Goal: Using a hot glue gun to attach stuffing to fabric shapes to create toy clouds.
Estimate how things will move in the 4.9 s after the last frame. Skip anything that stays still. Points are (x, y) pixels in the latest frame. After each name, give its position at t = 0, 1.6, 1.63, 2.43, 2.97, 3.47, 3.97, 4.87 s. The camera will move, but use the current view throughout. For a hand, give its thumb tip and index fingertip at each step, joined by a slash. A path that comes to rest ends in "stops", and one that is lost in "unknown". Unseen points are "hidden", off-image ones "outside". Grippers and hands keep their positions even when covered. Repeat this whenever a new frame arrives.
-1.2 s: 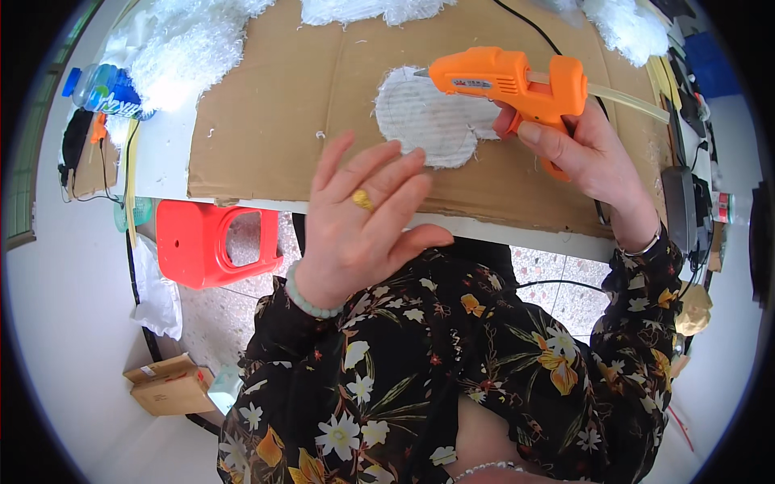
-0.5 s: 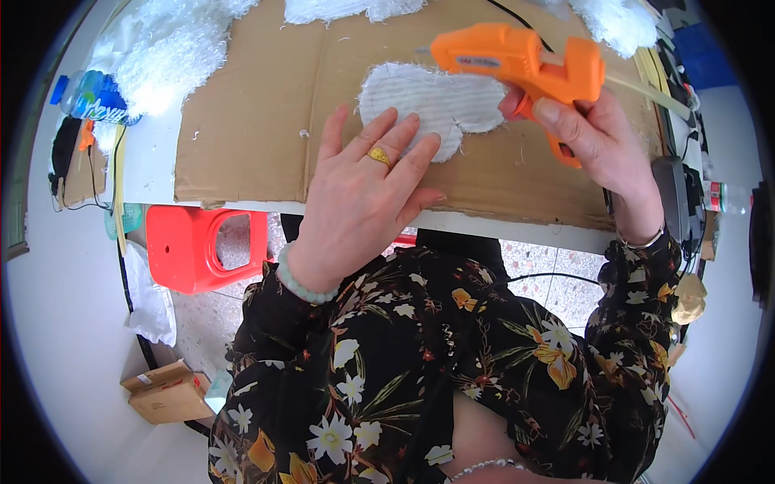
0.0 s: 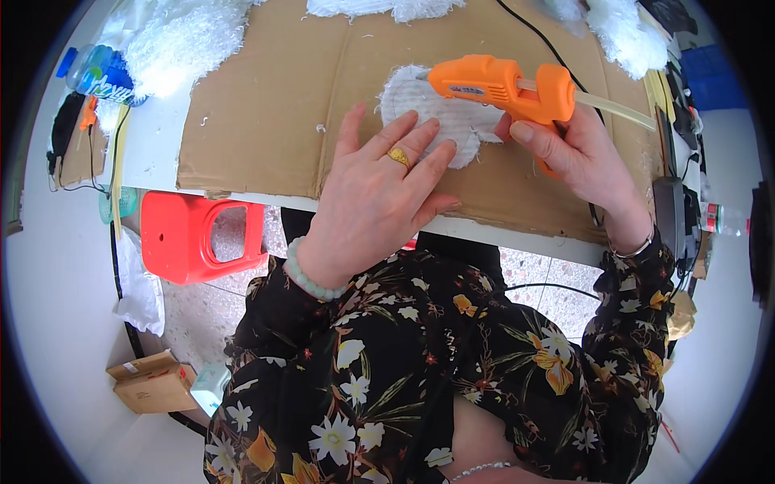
orange hot glue gun: (513, 90) (528, 98) (528, 99) (546, 102) (540, 100) (558, 105) (576, 109) (571, 108)
right hand: (515, 132)/(500, 97) (532, 131)/(522, 107) (533, 132)/(523, 107) (551, 136)/(543, 120) (548, 135)/(537, 119) (563, 136)/(555, 126) (580, 140)/(572, 116) (576, 136)/(568, 103)

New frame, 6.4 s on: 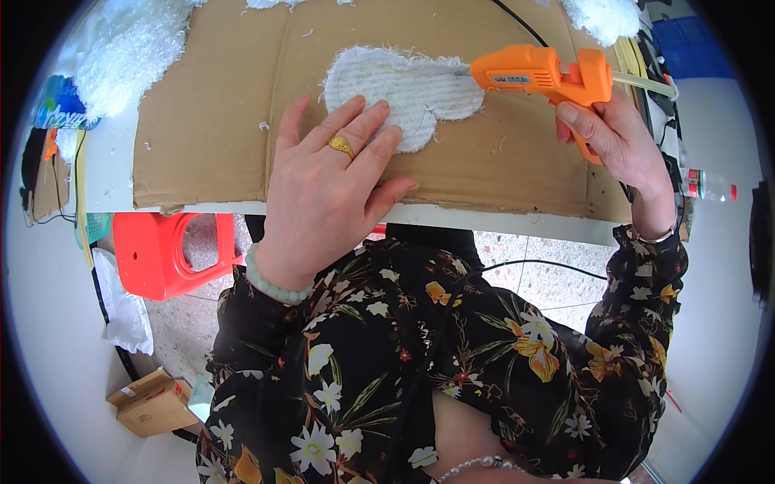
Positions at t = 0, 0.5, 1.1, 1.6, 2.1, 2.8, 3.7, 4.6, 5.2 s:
orange hot glue gun: (550, 76) (534, 74) (521, 71) (501, 66) (470, 58) (536, 39) (490, 38) (499, 37) (534, 46)
white cloud-shaped fabric piece: hidden hidden hidden (399, 100) (406, 106) (400, 81) (390, 85) (401, 85) (410, 88)
right hand: (558, 107)/(547, 76) (543, 106)/(528, 73) (531, 102)/(515, 71) (512, 98)/(489, 54) (477, 96)/(483, 87) (555, 48)/(494, 42) (509, 41)/(451, 42) (515, 37)/(460, 40) (546, 43)/(500, 38)

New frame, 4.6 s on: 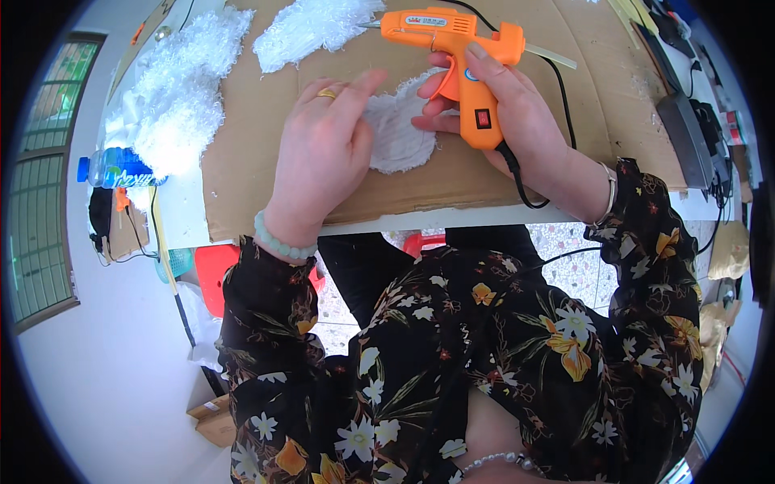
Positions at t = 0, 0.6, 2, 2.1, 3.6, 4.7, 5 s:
orange hot glue gun: (463, 51) (503, 44) (496, 48) (499, 47) (526, 86) (532, 87) (532, 90)
white cloud-shaped fabric piece: (396, 121) (405, 121) (414, 119) (416, 117) (387, 121) stops
left hand: (360, 118)/(385, 80) (384, 108)/(415, 73) (392, 109)/(431, 75) (393, 108)/(433, 74) (471, 185)/(474, 137) stops
right hand: (473, 47)/(435, 65) (510, 37)/(472, 47) (504, 39)/(464, 49) (508, 38)/(468, 48) (531, 105)/(513, 100) (536, 110)/(531, 119) (537, 112)/(545, 135)

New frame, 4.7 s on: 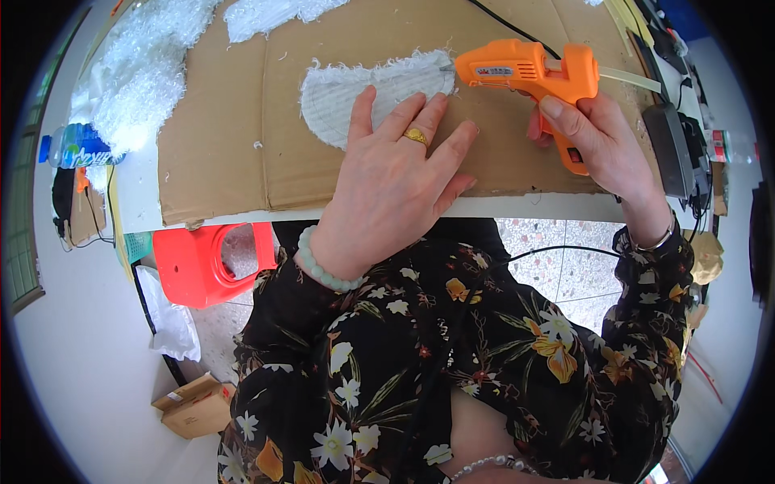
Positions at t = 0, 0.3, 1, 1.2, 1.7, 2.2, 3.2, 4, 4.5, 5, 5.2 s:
orange hot glue gun: (540, 79) (542, 82) (540, 92) (537, 96) (517, 95) (518, 86) (599, 64) (600, 79) stops
white cloud-shaped fabric piece: (373, 98) (374, 99) (377, 100) (378, 100) (378, 101) (376, 99) (395, 91) (368, 108) (378, 109) (371, 107) (368, 103)
left hand: (458, 175)/(467, 125) (459, 175)/(468, 125) (370, 135)/(401, 91) (370, 132)/(401, 87) (360, 128)/(397, 78) (360, 127)/(398, 72) (386, 61)/(417, 40) (408, 59)/(416, 61) (391, 71)/(433, 68) (393, 80)/(444, 83) (385, 75)/(416, 54)
right hand: (543, 103)/(532, 113) (546, 106)/(546, 132) (547, 123)/(530, 112) (543, 130)/(531, 120) (525, 131)/(511, 108) (525, 121)/(506, 89) (627, 73)/(566, 66) (620, 81)/(565, 77) (620, 78)/(559, 70) stops

